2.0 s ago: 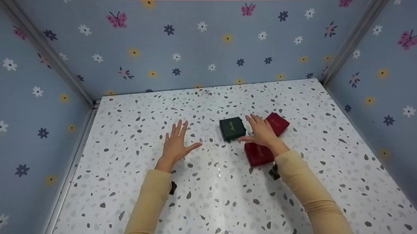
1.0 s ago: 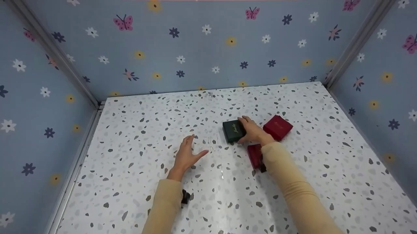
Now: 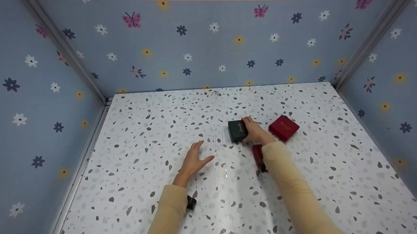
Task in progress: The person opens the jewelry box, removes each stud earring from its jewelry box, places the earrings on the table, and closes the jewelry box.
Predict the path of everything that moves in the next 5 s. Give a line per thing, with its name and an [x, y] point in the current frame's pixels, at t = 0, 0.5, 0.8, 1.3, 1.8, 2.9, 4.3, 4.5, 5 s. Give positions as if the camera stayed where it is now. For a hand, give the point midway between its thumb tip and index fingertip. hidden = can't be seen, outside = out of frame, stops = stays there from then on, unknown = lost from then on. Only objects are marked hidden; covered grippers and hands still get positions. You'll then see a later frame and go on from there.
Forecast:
dark green jewelry box lid with gold lettering: [238, 130] [239, 130] [238, 133] [233, 141] [230, 149] [225, 160] stops
dark green jewelry box base with black insert: [237, 137] [239, 138] [237, 140] [232, 149] [230, 157] [224, 165] stops
left hand: [204, 145] [206, 147] [206, 149] [209, 152] [212, 154] [212, 159] stops
right hand: [237, 127] [238, 128] [237, 130] [233, 139] [229, 147] [225, 158] stops

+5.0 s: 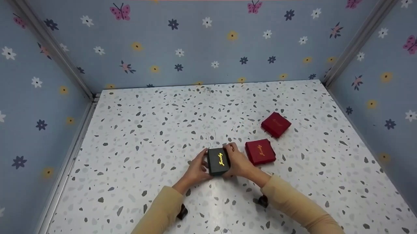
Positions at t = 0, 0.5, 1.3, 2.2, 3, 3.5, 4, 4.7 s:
dark green jewelry box lid with gold lettering: [218, 160] [219, 160] [226, 158] [235, 181] [238, 191] stops
right hand: [218, 157] [218, 157] [224, 157] [233, 178] [236, 188] [235, 188] [235, 184] [226, 170]

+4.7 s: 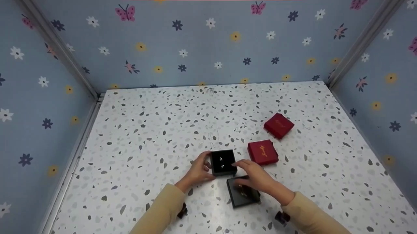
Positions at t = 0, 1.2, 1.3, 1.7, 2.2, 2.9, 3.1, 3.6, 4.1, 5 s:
small silver stud earring: [221, 159] [221, 159] [221, 159] [221, 159] [221, 160] [221, 159] [221, 159] [222, 159] [222, 159] [225, 143]
right hand: [228, 170] [218, 155] [218, 155] [216, 155] [216, 155] [216, 155] [217, 155] [218, 156] [219, 154] [221, 138]

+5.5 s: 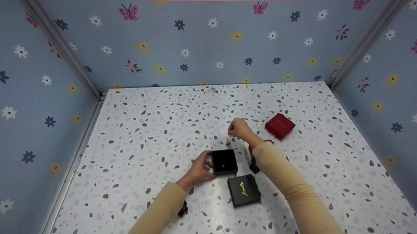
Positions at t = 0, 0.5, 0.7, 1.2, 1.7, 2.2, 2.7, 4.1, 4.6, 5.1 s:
small silver stud earring: [229, 134] [230, 129] [231, 126] [232, 127] [233, 130] [233, 130] [233, 130] hidden hidden hidden
right hand: [225, 130] [227, 125] [228, 123] [228, 124] [228, 125] [229, 125] [229, 124] [221, 124] [218, 140] [219, 154]

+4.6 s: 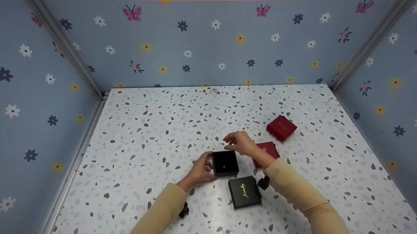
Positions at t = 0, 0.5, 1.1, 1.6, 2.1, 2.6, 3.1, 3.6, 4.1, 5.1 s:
small silver stud earring: [224, 167] [224, 167] [224, 168] [224, 168] [224, 167] [225, 166] [227, 160] [228, 148] [230, 141] [234, 137]
right hand: [219, 142] [220, 156] [219, 163] [220, 164] [219, 163] [221, 164] [222, 158] [223, 146] [226, 137] [230, 134]

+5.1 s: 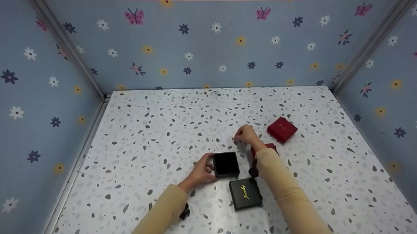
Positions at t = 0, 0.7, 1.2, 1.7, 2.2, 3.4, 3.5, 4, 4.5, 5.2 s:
right hand: [230, 136] [230, 136] [231, 135] [229, 131] [228, 140] [228, 178] [228, 180] [229, 188] [231, 193] [228, 189]

